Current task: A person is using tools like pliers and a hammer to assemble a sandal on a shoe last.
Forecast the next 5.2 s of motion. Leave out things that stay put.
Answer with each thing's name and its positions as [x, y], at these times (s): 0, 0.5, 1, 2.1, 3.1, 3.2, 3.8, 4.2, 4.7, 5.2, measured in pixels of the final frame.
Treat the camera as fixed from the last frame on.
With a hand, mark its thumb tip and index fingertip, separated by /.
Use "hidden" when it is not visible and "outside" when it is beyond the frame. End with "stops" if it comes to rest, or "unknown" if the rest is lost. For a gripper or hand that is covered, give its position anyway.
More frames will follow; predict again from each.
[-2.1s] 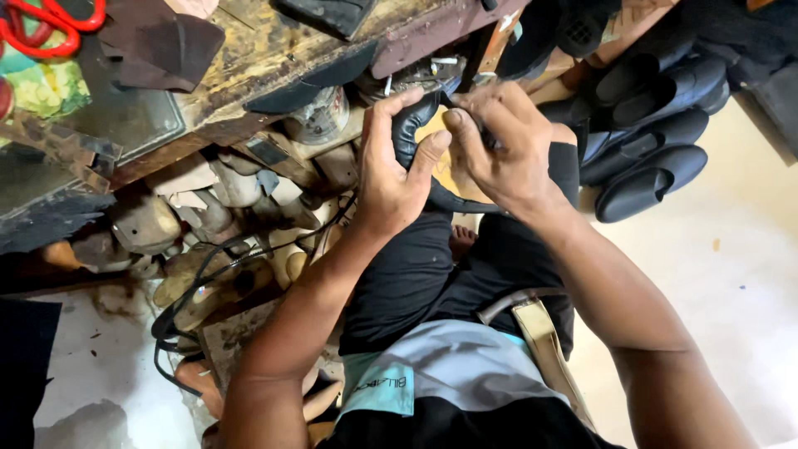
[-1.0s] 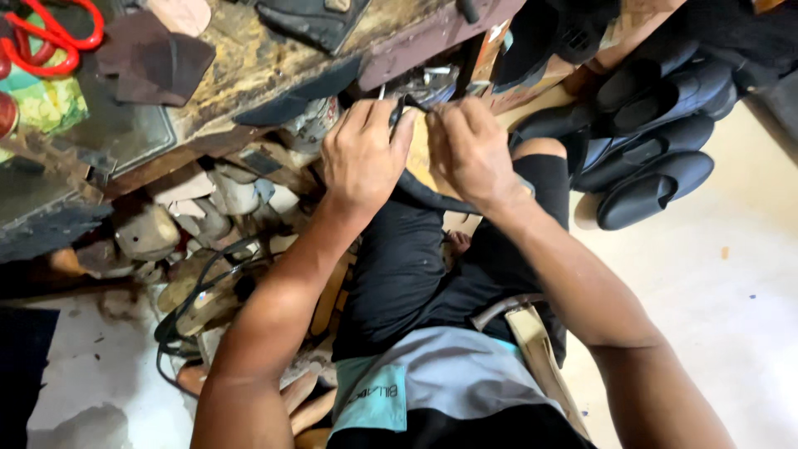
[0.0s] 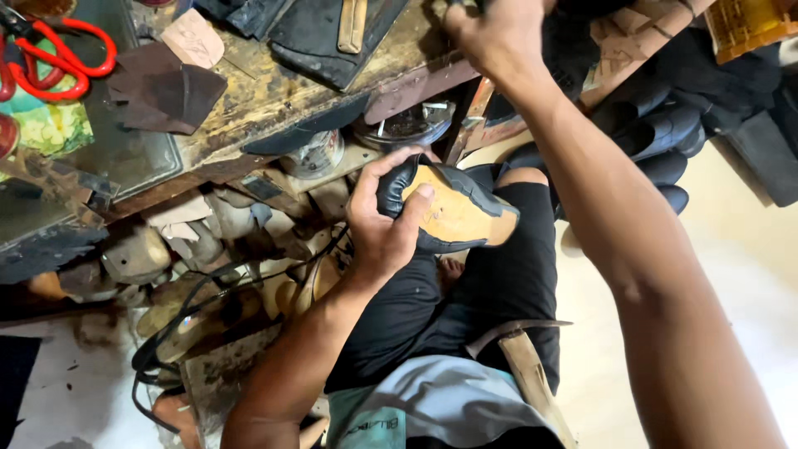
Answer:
wooden shoe last with black leather upper: [449, 208] [466, 202] [482, 225] [481, 236] [479, 235] [480, 235] [468, 238] stops
black-handled pliers: [471, 7] [526, 93] [540, 241] [543, 255] [529, 248] [528, 250] [502, 259] [500, 264] [496, 263] [500, 268]
left hand: [425, 188]/[408, 154] [458, 186]/[445, 149] [486, 224]/[489, 184] [493, 242]/[492, 213] [459, 213]/[473, 180] [459, 216]/[479, 184] [457, 233]/[469, 204] [459, 238]/[471, 207] [453, 240]/[463, 200] [456, 246]/[458, 197]
right hand: [458, 11]/outside [518, 66]/[513, 87] [539, 257]/[534, 278] [527, 269]/[512, 271] [532, 253]/[511, 216] [537, 261]/[523, 251] [544, 260]/[526, 222] [537, 252]/[527, 224] [531, 264]/[513, 236] [532, 282]/[502, 244]

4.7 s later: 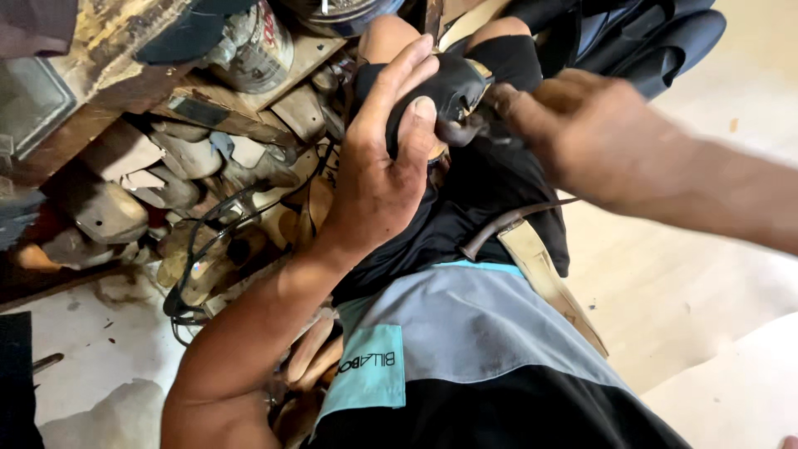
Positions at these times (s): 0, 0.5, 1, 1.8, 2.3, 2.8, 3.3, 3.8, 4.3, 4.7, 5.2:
wooden shoe last with black leather upper: [446, 94] [446, 92] [439, 91] [435, 93] [435, 88] [436, 83] [426, 87] [406, 93] [404, 79] [421, 66] [435, 68]
black-handled pliers: [480, 122] [486, 130] [478, 136] [464, 135] [472, 134] [457, 145] [445, 159] [420, 142] [416, 136] [411, 140] [427, 142]
left hand: [420, 102]/[427, 43] [424, 108]/[418, 40] [423, 117]/[413, 46] [416, 110]/[399, 42] [414, 102]/[404, 40] [409, 110]/[398, 45] [400, 123]/[393, 66] [369, 113]/[376, 75] [367, 97]/[368, 71] [378, 72]/[373, 54] [396, 78]/[392, 55]
right hand: [531, 123]/[506, 90] [535, 146]/[494, 106] [524, 169]/[485, 129] [514, 152]/[479, 96] [505, 157]/[486, 138] [486, 170]/[465, 148] [467, 186]/[444, 170] [445, 162]/[441, 141] [449, 158]/[434, 138] [436, 164]/[423, 142] [433, 164]/[431, 153]

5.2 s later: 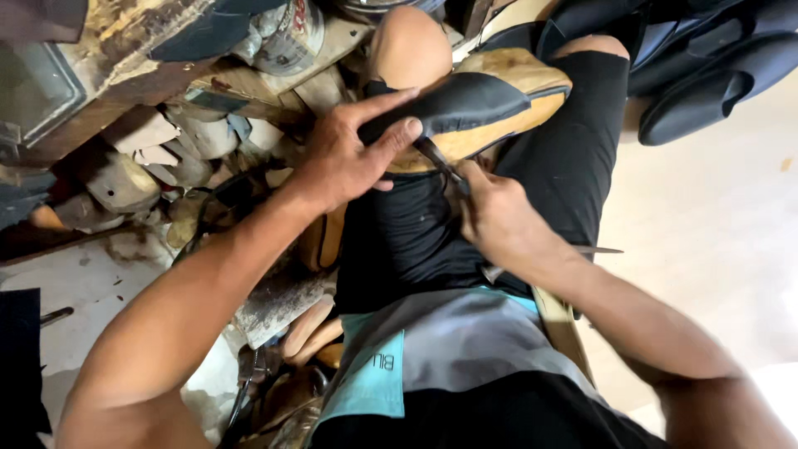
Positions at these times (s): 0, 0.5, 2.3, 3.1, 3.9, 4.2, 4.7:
wooden shoe last with black leather upper: [464, 110] [471, 105] [409, 142] [409, 166] [389, 156] [414, 154] [422, 156]
cobbler's hammer with pale wooden handle: [555, 312] [555, 312] [555, 312] [578, 202] [501, 164] [520, 142] [556, 150]
left hand: [421, 118]/[420, 87] [425, 121]/[426, 87] [356, 159]/[366, 119] [409, 193]/[424, 142] [370, 188]/[399, 121] [382, 183]/[400, 125] [397, 176]/[405, 122]
right hand: [449, 192]/[449, 180] [454, 183]/[466, 199] outside/[581, 9] [531, 226]/[587, 183] [503, 207]/[521, 166] [512, 186]/[534, 163] [519, 178]/[544, 165]

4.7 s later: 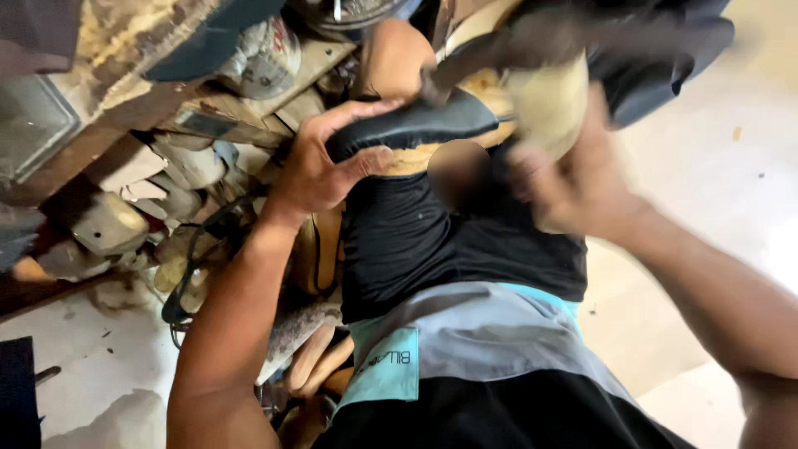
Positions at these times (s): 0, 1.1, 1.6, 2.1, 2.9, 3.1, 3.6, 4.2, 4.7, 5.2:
wooden shoe last with black leather upper: [421, 130] [421, 133] [410, 135] [422, 129] [404, 141] [403, 141] [393, 148] [396, 138] [391, 141] [371, 145]
cobbler's hammer with pale wooden handle: [549, 102] [522, 98] [517, 87] [466, 157] [495, 137] [556, 123] [490, 146] [463, 106] [499, 64] [466, 130]
left hand: [400, 152]/[401, 100] [386, 124]/[385, 83] [375, 138]/[373, 108] [363, 116]/[378, 92] [353, 107]/[375, 98] [340, 103]/[354, 85] [350, 146]/[357, 107] [380, 162]/[349, 127] [375, 156]/[344, 134] [353, 152]/[328, 126]
right hand: [516, 138]/[537, 122] [523, 135]/[525, 116] [481, 145]/[484, 113] [507, 139]/[488, 138] [481, 171]/[501, 155] [523, 157]/[541, 145] [481, 182]/[500, 149] [469, 168]/[483, 147] [453, 140]/[463, 176] [522, 69]/[507, 45]

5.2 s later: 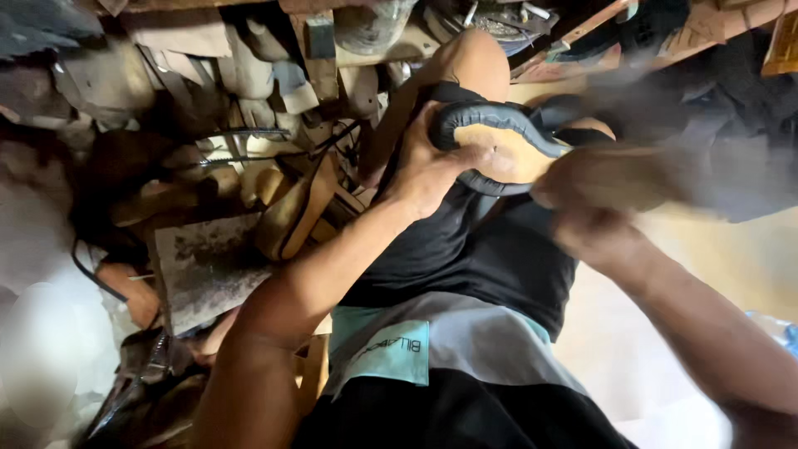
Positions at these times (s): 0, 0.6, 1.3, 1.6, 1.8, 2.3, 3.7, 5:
wooden shoe last with black leather upper: [501, 147] [499, 150] [574, 145] [550, 149] [556, 147] [565, 134] [683, 170] [590, 184]
cobbler's hammer with pale wooden handle: [623, 175] [584, 125] [697, 198] [624, 187] [649, 193] [613, 200] [783, 233] [563, 344]
left hand: [487, 146]/[463, 112] [490, 153]/[455, 87] [550, 160]/[551, 111] [537, 162]/[531, 118] [530, 153]/[522, 115] [549, 143]/[528, 106] [726, 181]/[712, 106] [651, 55]/outside
right hand: [681, 150]/[680, 127] [545, 184]/[560, 165] [641, 228]/[668, 210] [578, 220]/[620, 168] [590, 223]/[614, 194] [569, 221]/[563, 206] [720, 254]/[723, 223] [552, 289]/[522, 284]

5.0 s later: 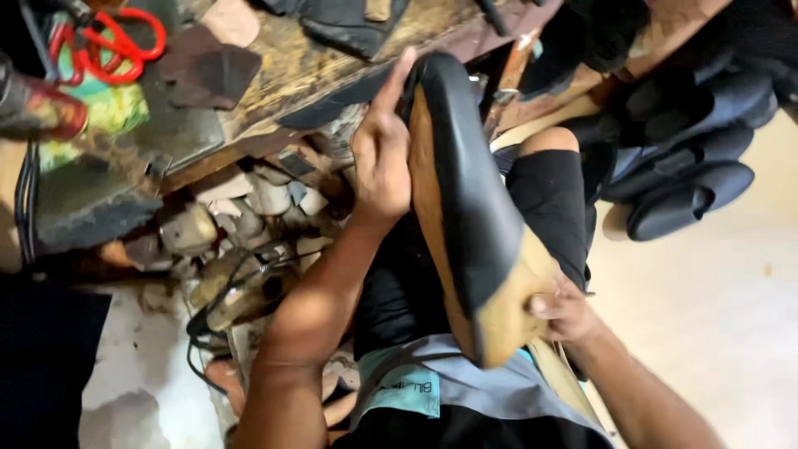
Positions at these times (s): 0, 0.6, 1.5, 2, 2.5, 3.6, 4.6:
wooden shoe last with black leather upper: [476, 212] [418, 218] [442, 235] [447, 241] [445, 232] [426, 236] [421, 250]
cobbler's hammer with pale wooden handle: [555, 372] [551, 337] [593, 98] hidden hidden [486, 298] [486, 298]
left hand: [394, 127]/[393, 55] [409, 186]/[414, 136] [456, 211]/[454, 178] [464, 216]/[460, 189] [463, 210]/[455, 174] [431, 216]/[418, 183] [421, 217]/[423, 186]
right hand: [527, 314]/[499, 316] [546, 355]/[569, 354] [600, 139]/[618, 164] unknown

